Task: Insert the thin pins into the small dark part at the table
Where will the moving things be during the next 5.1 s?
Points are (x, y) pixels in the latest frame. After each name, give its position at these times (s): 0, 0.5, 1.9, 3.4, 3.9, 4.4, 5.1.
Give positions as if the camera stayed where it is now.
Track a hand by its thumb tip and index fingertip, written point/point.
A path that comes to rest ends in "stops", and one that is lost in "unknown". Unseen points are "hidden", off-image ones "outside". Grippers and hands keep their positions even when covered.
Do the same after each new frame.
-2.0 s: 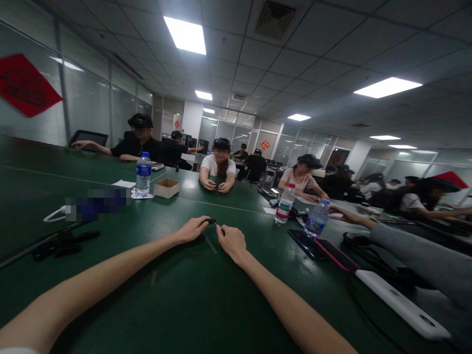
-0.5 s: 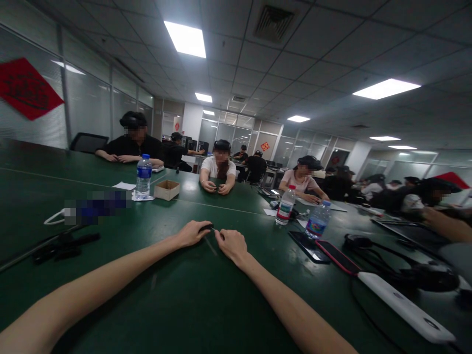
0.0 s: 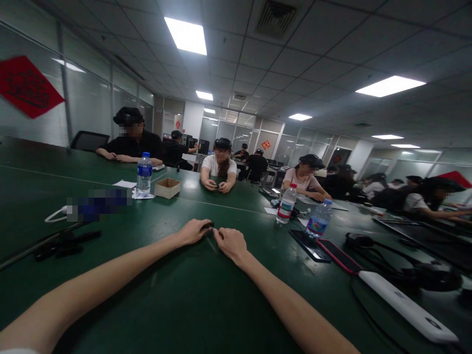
left hand: (210, 229)/(214, 224) (212, 228)/(214, 223) (214, 232)/(211, 227) (29, 243)/(14, 251) (49, 251)/(53, 246) (77, 242)/(78, 242) (77, 227)/(79, 229)

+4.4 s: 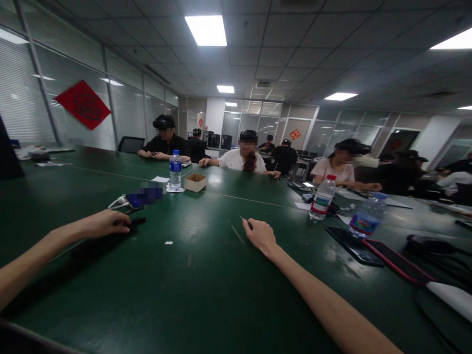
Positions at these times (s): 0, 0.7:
left hand: (130, 226)/(131, 226) (130, 214)/(131, 216)

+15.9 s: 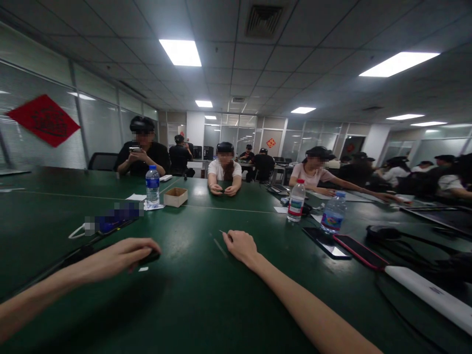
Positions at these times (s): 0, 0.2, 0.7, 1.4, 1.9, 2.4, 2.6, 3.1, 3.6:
small dark part: (149, 257) (197, 229) (221, 223) stops
thin metal pin: (221, 232) (224, 230) (232, 227) (231, 228) (230, 229) (225, 232) (228, 228) stops
left hand: (159, 249)/(161, 249) (202, 225)/(198, 230) (224, 220)/(224, 224) (225, 218)/(226, 225) (224, 219)/(225, 226) (224, 217)/(226, 226) (224, 215)/(226, 224) (228, 224)/(229, 226) (224, 221)/(227, 223)
right hand: (224, 233)/(230, 240) (225, 232)/(230, 239) (234, 229)/(240, 236) (233, 230)/(238, 236) (232, 231)/(237, 234) (229, 232)/(233, 234) (230, 230)/(235, 233) (232, 229)/(238, 234) (234, 229)/(238, 234)

